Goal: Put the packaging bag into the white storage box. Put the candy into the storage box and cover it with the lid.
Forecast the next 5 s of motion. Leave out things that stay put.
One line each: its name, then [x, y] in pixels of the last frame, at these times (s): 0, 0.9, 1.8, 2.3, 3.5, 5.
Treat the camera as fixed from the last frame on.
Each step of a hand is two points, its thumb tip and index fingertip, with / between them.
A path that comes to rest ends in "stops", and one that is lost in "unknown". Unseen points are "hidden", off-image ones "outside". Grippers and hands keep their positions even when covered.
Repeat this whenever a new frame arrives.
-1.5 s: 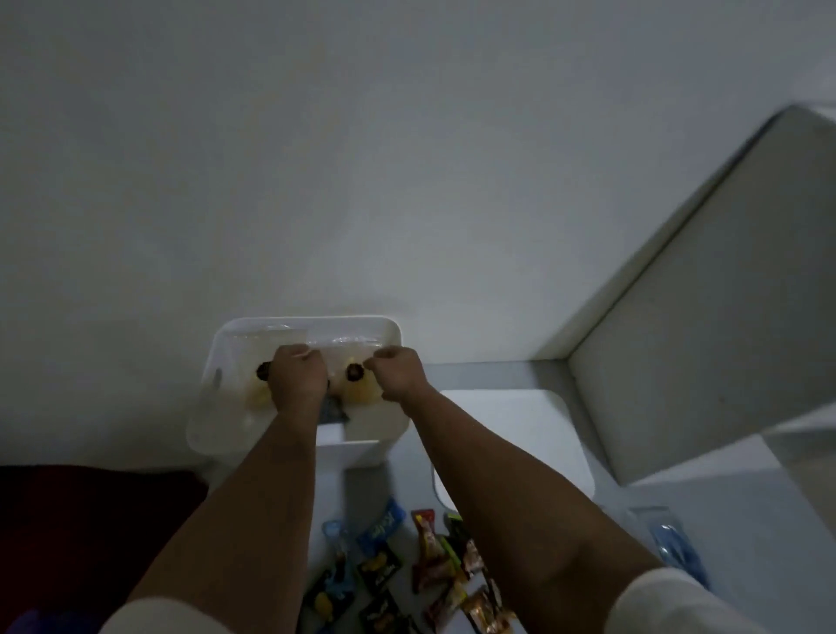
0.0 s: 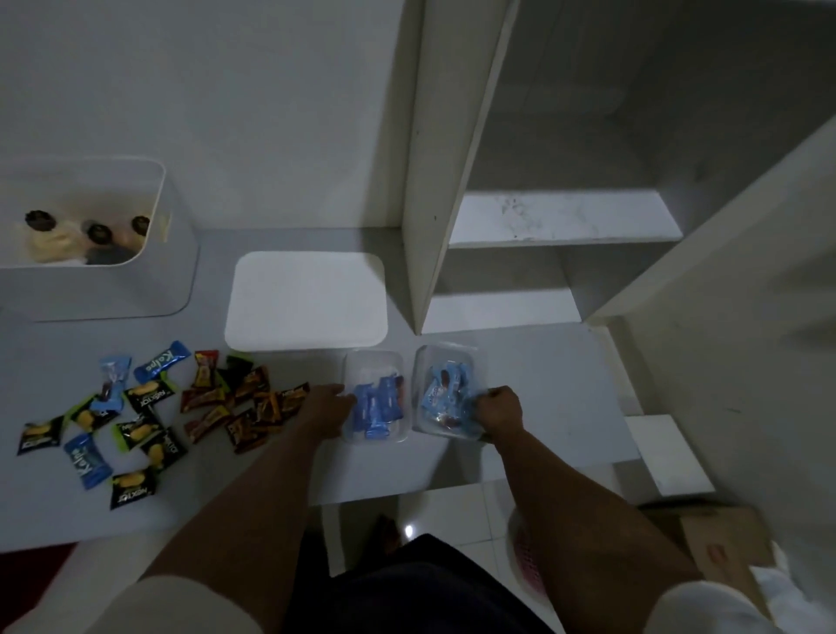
clear tub of dark blue candy: [375, 397] [375, 406] [46, 211] [92, 245] hidden hidden
clear tub of light blue candy: [447, 391] [379, 392] outside [73, 219] [112, 248] [112, 248]
handful of black and green candy packets: [118, 431] [118, 431] [118, 431] [118, 431] [118, 431] [176, 439]
handful of brown and red candy packets: [255, 412] [255, 412] [255, 412] [255, 412] [255, 412] [237, 428]
left hand: [350, 398]/[345, 392] [368, 416]/[357, 406] outside/[8, 191] [68, 239]/[72, 249] [77, 428]/[36, 376] [171, 459]/[172, 420]
right hand: [478, 402]/[479, 407] [406, 398]/[408, 377] [70, 172]/[105, 142] [71, 231]/[129, 228] [254, 373]/[286, 367] [193, 452]/[205, 415]

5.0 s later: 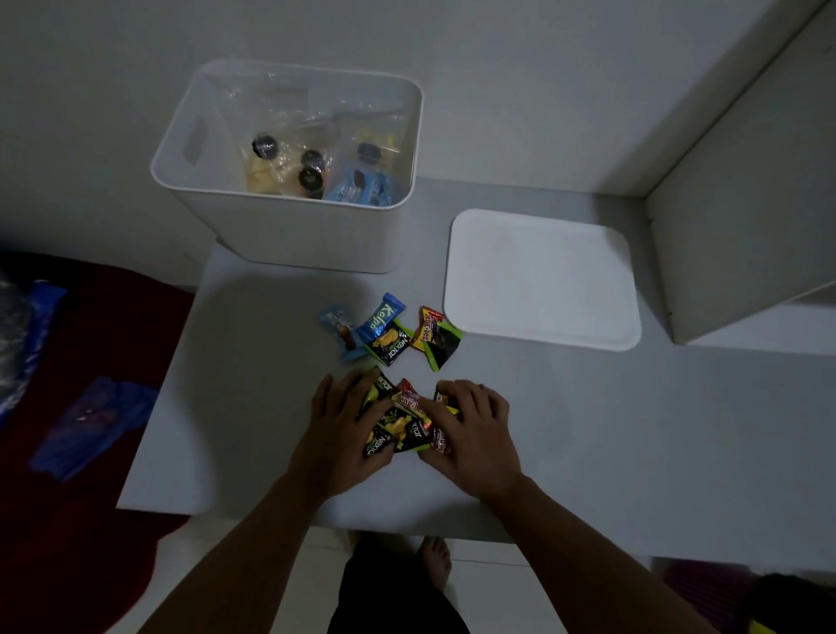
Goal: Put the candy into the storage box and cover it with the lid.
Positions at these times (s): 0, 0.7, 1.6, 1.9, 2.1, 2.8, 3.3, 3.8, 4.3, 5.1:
handful of black and green candy packets: [380, 418] [384, 407] [323, 238] [254, 146] [269, 153] [258, 197] stops
handful of brown and red candy packets: [444, 418] [454, 385] [400, 233] [287, 142] [294, 167] [285, 190] stops
handful of blue and black candy packets: [371, 332] [371, 332] [371, 332] [371, 332] [371, 332] [371, 332] [369, 334] [372, 347] [376, 351] [282, 156]
handful of red and black candy packets: [435, 339] [435, 339] [435, 339] [435, 339] [435, 339] [435, 339] [409, 376] [407, 371] [414, 372] [387, 161]
left hand: [390, 446]/[388, 399] [392, 425]/[385, 402] [312, 250]/[290, 218] [228, 122]/[195, 110] [234, 129]/[211, 114] [323, 343]/[321, 301] [367, 425]/[356, 318] [378, 397]/[382, 318] [377, 363]/[379, 337] [299, 160]/[277, 138]
right hand: [417, 445]/[427, 401] [443, 395]/[444, 382] [381, 211]/[379, 197] [250, 89]/[246, 76] [243, 115]/[259, 112] [446, 261]/[440, 257] [386, 424]/[417, 333] [376, 391]/[396, 334] [395, 366]/[405, 348] [338, 147]/[358, 146]

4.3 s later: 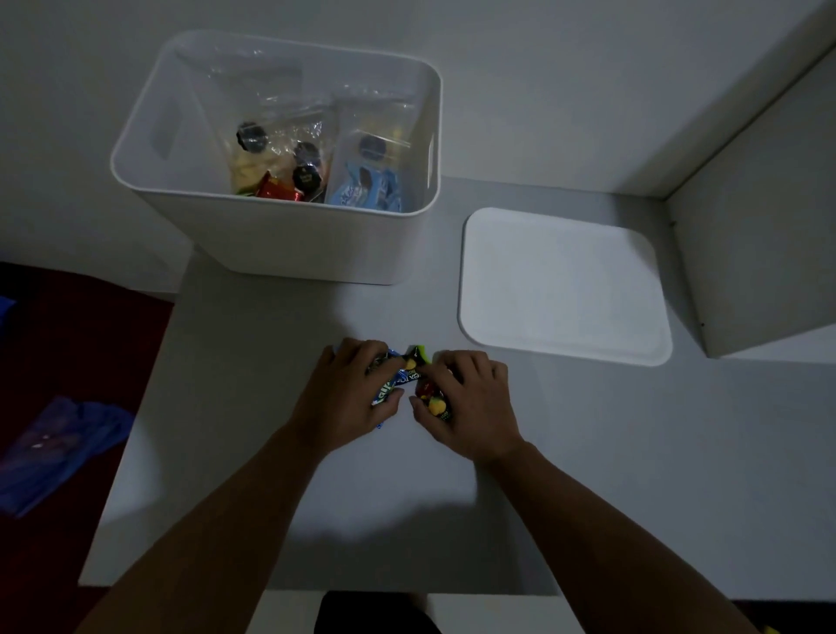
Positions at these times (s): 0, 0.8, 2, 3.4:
handful of blue and black candy packets: [391, 374] [297, 155] [254, 180] hidden
handful of red and black candy packets: [434, 397] [424, 160] [301, 195] hidden
white storage box lid: [563, 285] [563, 285] [559, 287] [301, 126]
left hand: [396, 390]/[396, 360] [324, 159]/[294, 130] [525, 300]/[474, 279] [113, 94]/[150, 107]
right hand: [417, 395]/[427, 372] [377, 143]/[402, 141] [621, 311]/[658, 313] [429, 155]/[430, 144]

